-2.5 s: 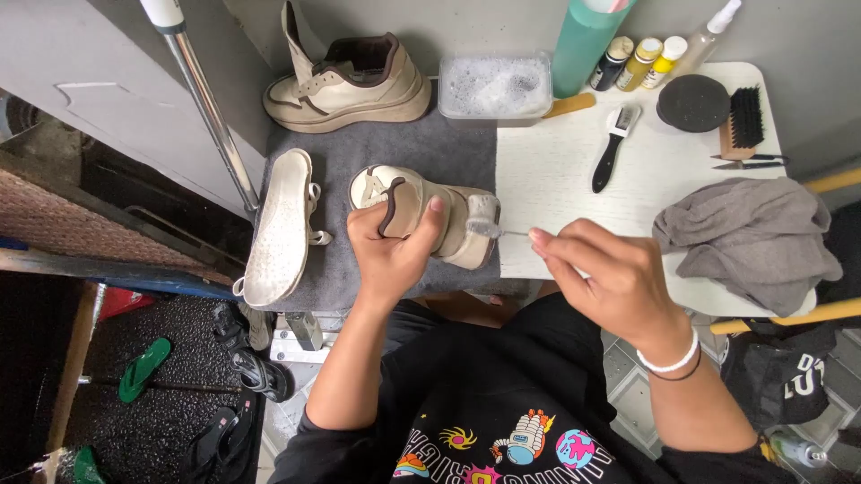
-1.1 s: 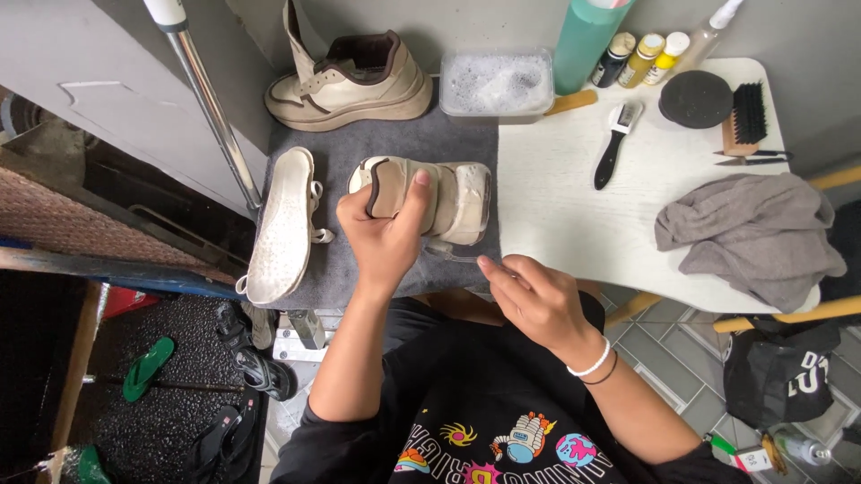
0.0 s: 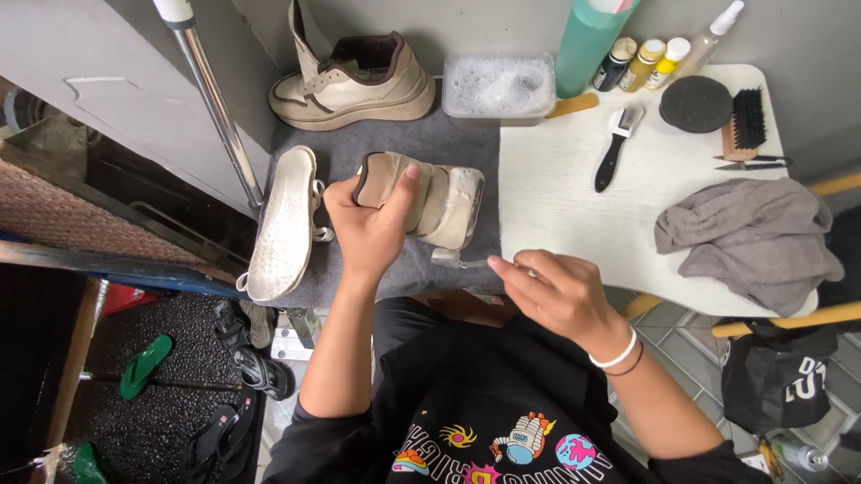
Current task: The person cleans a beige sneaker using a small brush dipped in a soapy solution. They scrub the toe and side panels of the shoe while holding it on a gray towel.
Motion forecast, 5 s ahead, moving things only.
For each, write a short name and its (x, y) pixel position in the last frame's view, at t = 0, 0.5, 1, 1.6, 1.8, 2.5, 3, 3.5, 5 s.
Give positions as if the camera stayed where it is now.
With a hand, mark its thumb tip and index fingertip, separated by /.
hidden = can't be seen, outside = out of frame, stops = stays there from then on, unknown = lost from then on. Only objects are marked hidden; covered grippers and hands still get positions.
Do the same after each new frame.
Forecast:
beige sneaker: (422, 199) (419, 205) (422, 215) (428, 216) (430, 217) (479, 190) (433, 213) (395, 234) (484, 206)
small clear toothbrush: (476, 262) (486, 258) (493, 251) (512, 232) (532, 214) (590, 216) (576, 230) (547, 247) (494, 298)
left hand: (413, 169)/(399, 218) (409, 180)/(394, 225) (419, 206)/(396, 250) (436, 208)/(414, 256) (439, 215)/(413, 258) (503, 198)/(464, 225) (434, 251)/(399, 262) (339, 254)/(333, 291) (447, 185)/(426, 233)
right hand: (508, 265)/(503, 269) (518, 259)/(513, 259) (525, 251)/(526, 263) (546, 239)/(536, 248) (557, 228)/(545, 235) (602, 236)/(598, 223) (585, 245)/(582, 235) (556, 261)/(554, 251) (524, 313)/(517, 316)

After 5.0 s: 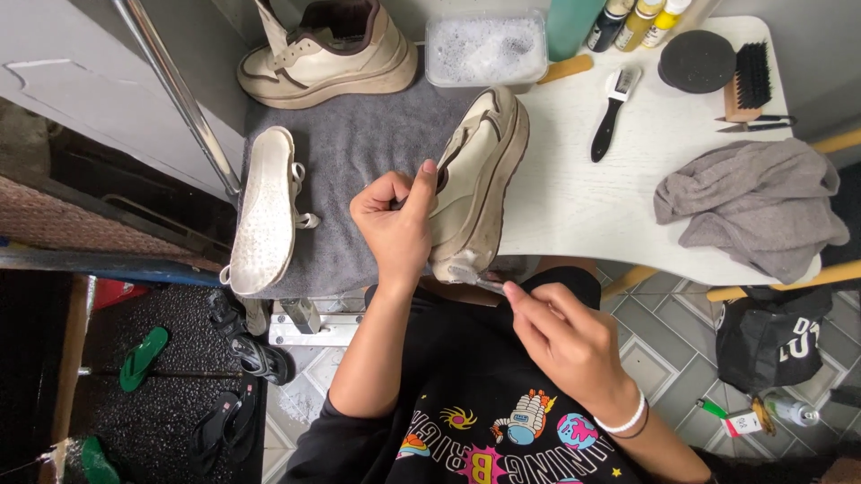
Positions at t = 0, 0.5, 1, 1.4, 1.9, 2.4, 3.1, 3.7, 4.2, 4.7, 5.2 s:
beige sneaker: (475, 186) (460, 193) (427, 189) (421, 186) (417, 186) (417, 186) (416, 186) (415, 187) (413, 190) (434, 189) (497, 185)
small clear toothbrush: (488, 284) (580, 101) (525, 91) (536, 99) (514, 88) (515, 105) (513, 111) (489, 94) (513, 107) (549, 48) (534, 38)
left hand: (434, 164)/(413, 218) (401, 180)/(383, 232) (345, 190)/(349, 226) (338, 190)/(349, 225) (336, 196)/(352, 223) (336, 197)/(357, 217) (330, 198)/(348, 224) (330, 196)/(350, 226) (333, 197)/(352, 224) (359, 188)/(358, 228) (433, 161)/(400, 199)
right hand: (521, 298)/(513, 302) (594, 128)/(587, 116) (534, 120)/(529, 113) (548, 132)/(545, 117) (531, 123)/(522, 98) (526, 132)/(521, 116) (523, 142)/(519, 130) (508, 125)/(496, 106) (528, 130)/(521, 115) (573, 69)/(561, 73) (594, 59)/(565, 69)

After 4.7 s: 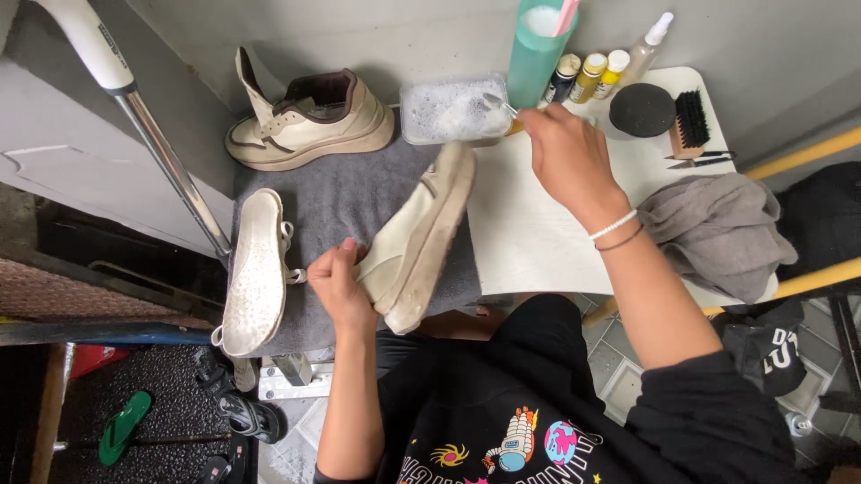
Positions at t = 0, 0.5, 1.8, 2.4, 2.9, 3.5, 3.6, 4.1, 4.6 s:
beige sneaker: (417, 238) (474, 233) (480, 204) (461, 225) (426, 221) (463, 224) (475, 217) (484, 207) (474, 200)
small clear toothbrush: (510, 110) (497, 99) (465, 293) (556, 269) (503, 307) (500, 294) (501, 297) (512, 281) (472, 292)
left hand: (346, 243)/(347, 281) (414, 215)/(386, 252) (419, 183)/(387, 219) (419, 198)/(392, 243) (406, 206)/(385, 262) (403, 218)/(375, 259) (420, 209)/(388, 246) (435, 201)/(406, 241) (418, 201)/(395, 243)
right hand: (532, 127)/(523, 130) (551, 115)/(527, 124) (486, 314)/(476, 295) (568, 295)/(566, 279) (529, 325)/(521, 311) (526, 311)/(519, 301) (528, 313)/(520, 304) (534, 296)/(523, 289) (491, 302)/(486, 311)

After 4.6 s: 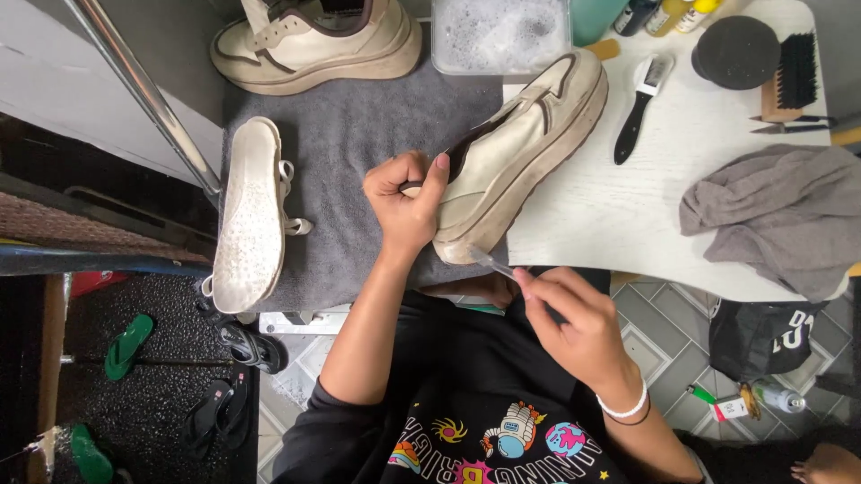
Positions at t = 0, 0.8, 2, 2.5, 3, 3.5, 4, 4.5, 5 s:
small clear toothbrush: (503, 269) (510, 265) (511, 255) (516, 255) (529, 250) (513, 272) (526, 247) (523, 250) (519, 254)
right hand: (524, 284)/(517, 294) (529, 274)/(523, 293) (529, 271)/(522, 285) (535, 272)/(530, 288) (546, 271)/(538, 287) (532, 283)/(532, 301) (543, 269)/(539, 287) (537, 269)/(535, 287) (533, 267)/(530, 286)

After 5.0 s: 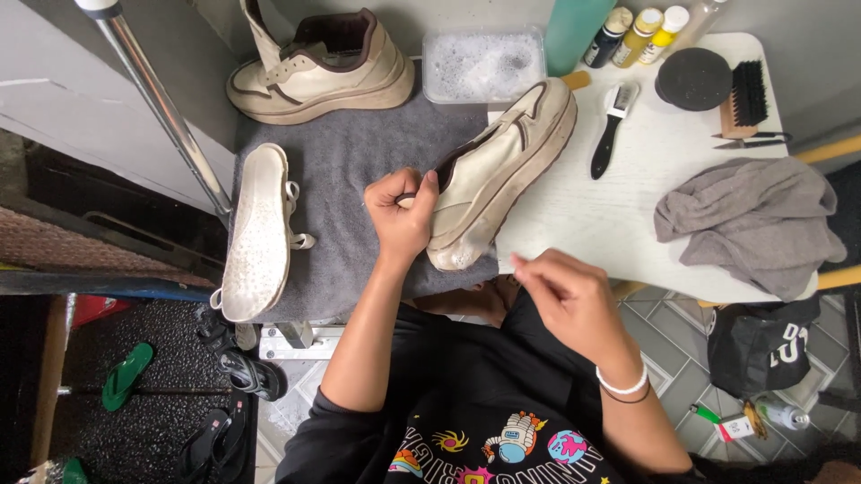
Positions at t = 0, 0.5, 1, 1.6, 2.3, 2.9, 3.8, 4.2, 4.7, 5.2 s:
small clear toothbrush: (504, 255) (517, 245) (500, 279) (516, 263) (512, 264) (491, 286) (511, 267) (505, 272) (484, 286) (481, 292)
left hand: (434, 170)/(410, 213) (438, 170)/(414, 216) (445, 175)/(419, 219) stops
right hand: (518, 268)/(515, 284) (538, 262)/(530, 271) (514, 292)/(508, 306) (528, 284)/(522, 294) (525, 281)/(521, 295) (507, 298)/(505, 315) (523, 280)/(521, 299) (514, 281)/(513, 301) (500, 295)/(501, 316) (505, 301)/(502, 322)

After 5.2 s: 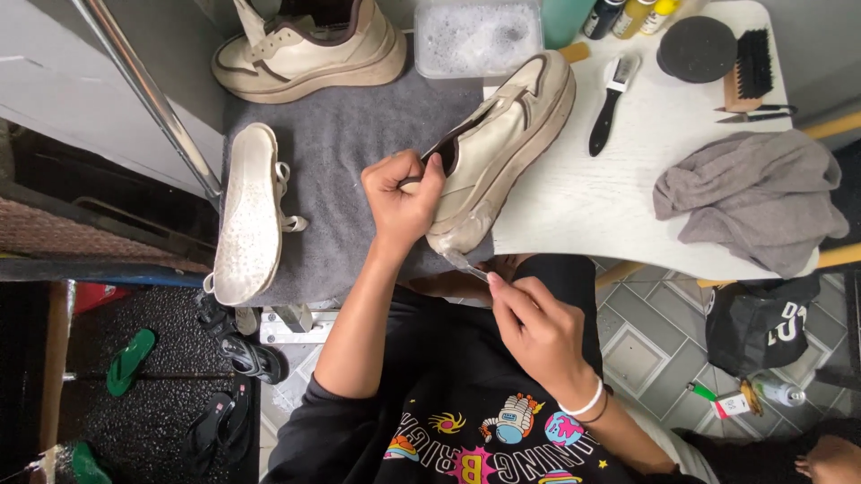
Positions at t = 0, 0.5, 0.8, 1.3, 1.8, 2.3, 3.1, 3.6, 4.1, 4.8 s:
small clear toothbrush: (475, 272) (482, 270) (499, 260) (496, 253) (498, 248) (508, 241) (507, 235) (503, 246) (495, 256) (496, 255)
right hand: (499, 281)/(496, 302) (500, 279)/(500, 300) (514, 268)/(509, 287) (511, 269)/(508, 281) (511, 263)/(507, 278) (518, 257)/(516, 271) (524, 253)/(521, 268) (510, 260)/(507, 271) (504, 266)/(500, 280) (508, 268)/(505, 279)

